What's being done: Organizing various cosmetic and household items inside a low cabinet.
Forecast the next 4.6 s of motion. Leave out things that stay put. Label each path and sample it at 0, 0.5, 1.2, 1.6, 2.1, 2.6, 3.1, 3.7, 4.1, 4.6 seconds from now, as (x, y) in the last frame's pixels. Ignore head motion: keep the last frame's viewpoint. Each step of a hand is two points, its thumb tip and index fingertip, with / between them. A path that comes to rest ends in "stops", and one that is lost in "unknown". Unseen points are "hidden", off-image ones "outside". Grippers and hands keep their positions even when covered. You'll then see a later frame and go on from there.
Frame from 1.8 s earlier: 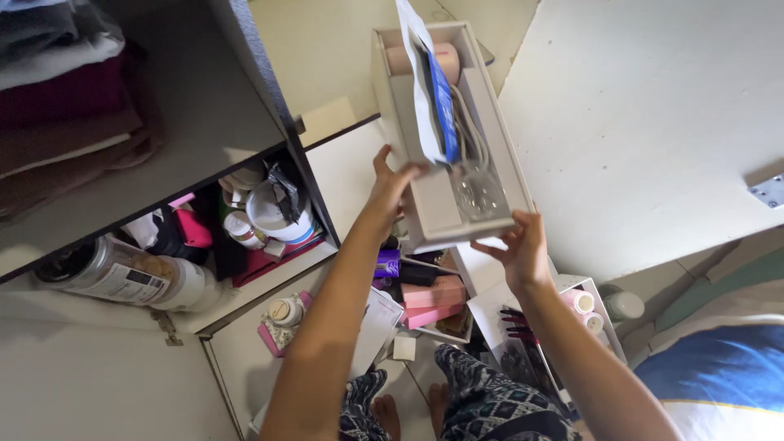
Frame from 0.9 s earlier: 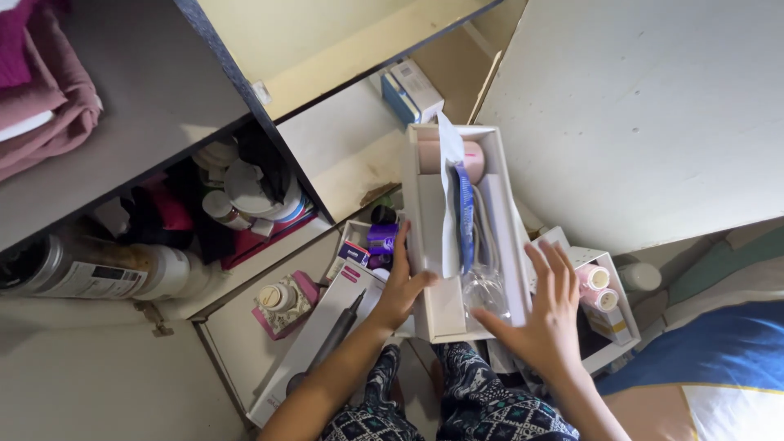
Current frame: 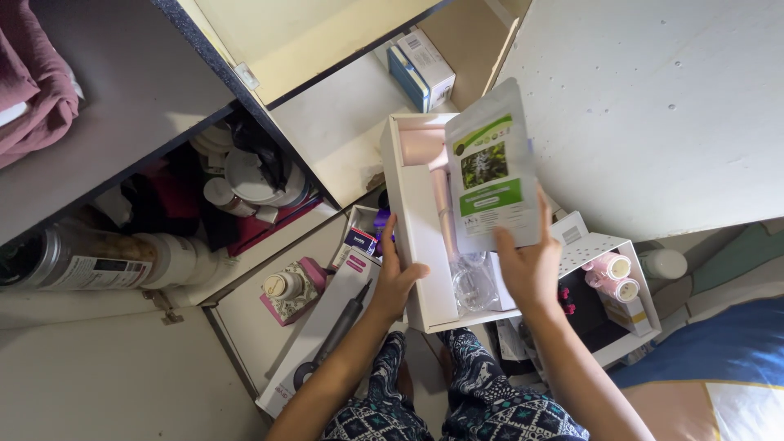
open white box with pink hair dryer: (443, 223) (416, 204) (388, 186) (375, 177) (376, 167) (391, 165) (424, 184) (398, 153) (348, 151) (335, 151)
white pouch with green label: (492, 172) (566, 189) (468, 206) (444, 240) (419, 277) (397, 273) stops
blue sachet: (538, 195) (622, 197) (498, 203) hidden hidden hidden hidden hidden (446, 245) (446, 245)
left hand: (423, 270)/(394, 215) (388, 257)/(357, 206) (355, 241)/(336, 199) (342, 224)/(331, 189) (344, 215)/(333, 179) (376, 224)/(343, 185) (414, 243)/(372, 206) (327, 176)/(327, 154) (354, 185)/(350, 149) (345, 190)/(344, 172)
right hand: (504, 227)/(533, 180) (595, 247)/(596, 236) (485, 248)/(484, 239) (455, 276)/(451, 254) (444, 287)/(436, 253) (450, 250)/(457, 229) (481, 261)/(469, 244) (442, 217)/(460, 209) (384, 196)/(417, 189) (358, 184)/(391, 183)

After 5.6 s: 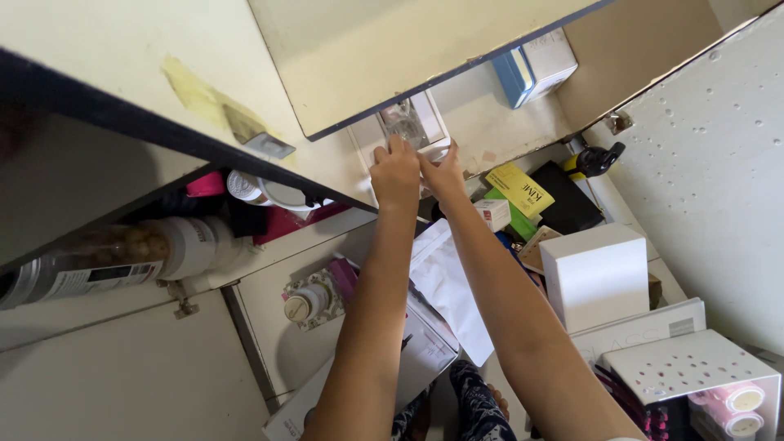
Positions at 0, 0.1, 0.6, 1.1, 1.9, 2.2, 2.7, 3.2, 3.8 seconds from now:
open white box with pink hair dryer: (402, 129) (402, 127) (404, 110) (401, 111) (530, 343) stops
white pouch with green label: (448, 289) (448, 289) (448, 289) (448, 289) (448, 289) (448, 289) (478, 294) (543, 297) (592, 328)
left hand: (407, 163)/(402, 152) (405, 157)/(400, 151) (399, 139)/(390, 131) (392, 130)/(388, 126) (433, 260)/(419, 237) (408, 329)/(393, 300) (465, 286)/(447, 254) (499, 256)/(493, 229) (551, 341)/(550, 315)
right hand: (414, 153)/(446, 136) (412, 152)/(446, 135) (413, 145)/(453, 123) (423, 161)/(450, 121) (546, 393)/(546, 351) (524, 431)/(531, 389) (512, 393)/(513, 361) (585, 351)/(589, 341) (595, 384)/(586, 365)

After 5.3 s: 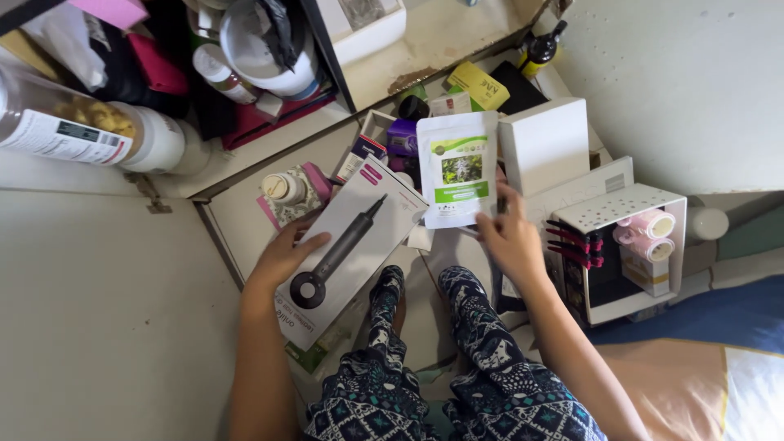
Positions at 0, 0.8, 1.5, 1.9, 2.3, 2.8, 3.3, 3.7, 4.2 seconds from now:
white and black leafless hair dryer box: (341, 251) (358, 243) (466, 200) (486, 148) (496, 118) (510, 110) (475, 128) (468, 136) (509, 56)
left hand: (325, 237)/(309, 225) (332, 232)/(318, 221) (293, 173)/(279, 140) (407, 235)/(370, 181) (417, 159)/(367, 129) (434, 115)/(416, 96) (402, 121)/(455, 106) (393, 128)/(461, 111) (416, 61)/(491, 47)
right hand: (479, 217)/(506, 188) (422, 211)/(428, 190) (578, 217)/(559, 197) (601, 220)/(553, 197) (585, 234)/(560, 234) (514, 245)/(579, 138) (504, 256)/(559, 151) (512, 257)/(553, 168) (527, 193)/(576, 95)

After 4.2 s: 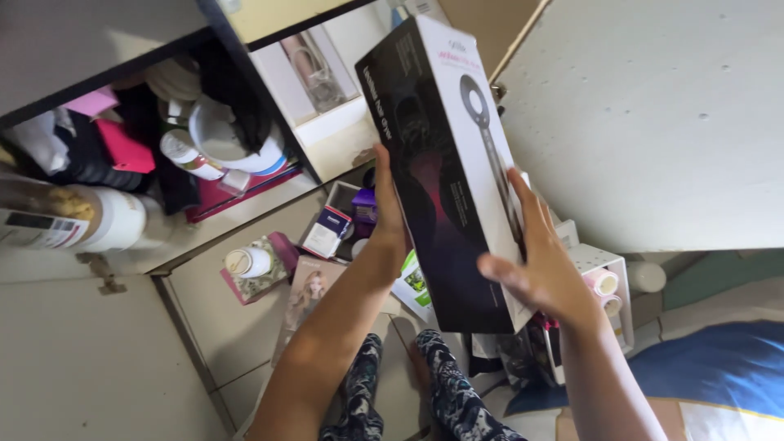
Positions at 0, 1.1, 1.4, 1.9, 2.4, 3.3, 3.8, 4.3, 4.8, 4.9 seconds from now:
white and black leafless hair dryer box: (451, 174) (451, 209) (455, 209) (460, 216) (453, 225) (461, 220) (460, 220) (460, 220) (461, 218) (462, 214)
left hand: (375, 142)/(442, 126) (392, 174)/(426, 164) (395, 176)/(433, 177) (427, 205)/(404, 161) (416, 214)/(433, 193) (389, 204)/(425, 182) (382, 204)/(418, 180) (381, 205)/(418, 180) (384, 203)/(421, 184) (386, 202)/(422, 191)
right hand: (484, 267)/(519, 171) (472, 262)/(506, 186) (481, 259)/(506, 186) (441, 269)/(498, 164) (506, 267)/(517, 174) (580, 254)/(553, 174) (580, 266)/(551, 175) (588, 272)/(554, 179) (579, 271)/(553, 180) (582, 266)/(551, 179)

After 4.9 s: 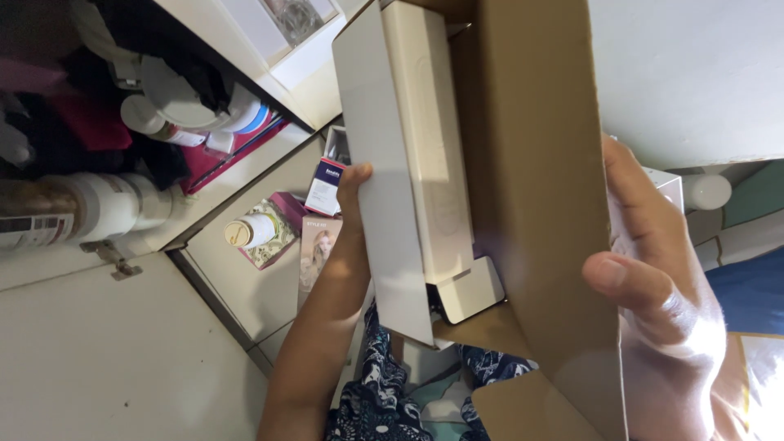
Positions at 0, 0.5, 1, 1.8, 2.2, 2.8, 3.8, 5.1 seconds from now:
white and black leafless hair dryer box: (447, 174) (442, 178) (436, 172) (440, 175) (435, 177) (419, 179) stops
left hand: (366, 165)/(410, 145) (369, 166)/(411, 147) (389, 164)/(431, 153) (405, 172)/(394, 119) (400, 167)/(413, 132) (395, 163)/(389, 115) (389, 161)/(357, 118) (386, 157)/(377, 116)
right hand: (585, 264)/(549, 121) (553, 253)/(536, 118) (519, 255)/(514, 127) (501, 248)/(503, 143) (507, 241)/(500, 139) (501, 285)/(495, 154) (479, 338)/(467, 286) (494, 335)/(500, 267)

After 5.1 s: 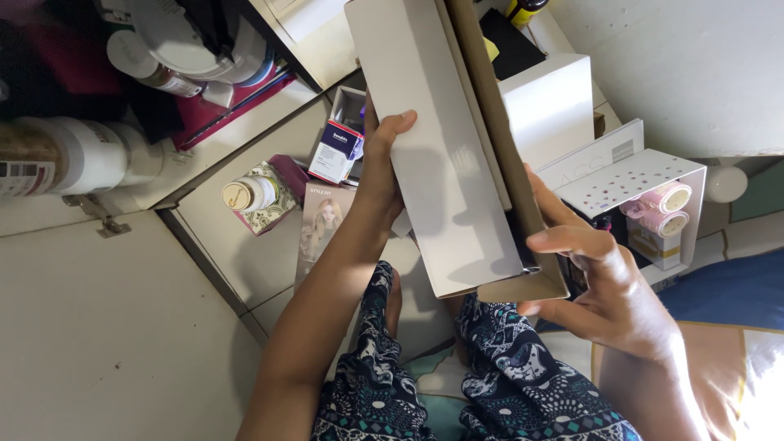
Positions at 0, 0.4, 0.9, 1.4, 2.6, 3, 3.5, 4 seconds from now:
white and black leafless hair dryer box: (441, 147) (436, 142) (458, 177) (470, 189) (486, 197) (480, 189) (462, 155) (418, 104)
left hand: (409, 118)/(399, 71) (407, 123)/(364, 80) (453, 173)/(410, 94) (464, 185)/(428, 105) (481, 196)/(441, 106) (466, 180)/(437, 102) (427, 140)/(397, 82) (387, 83)/(429, 75)
right hand: (516, 316)/(534, 245) (481, 318)/(464, 256) (512, 89)/outside (523, 67)/(515, 32) (596, 77)/(562, 46) (484, 67)/(517, 20) (486, 205)/(484, 140) (503, 132)/(494, 90)

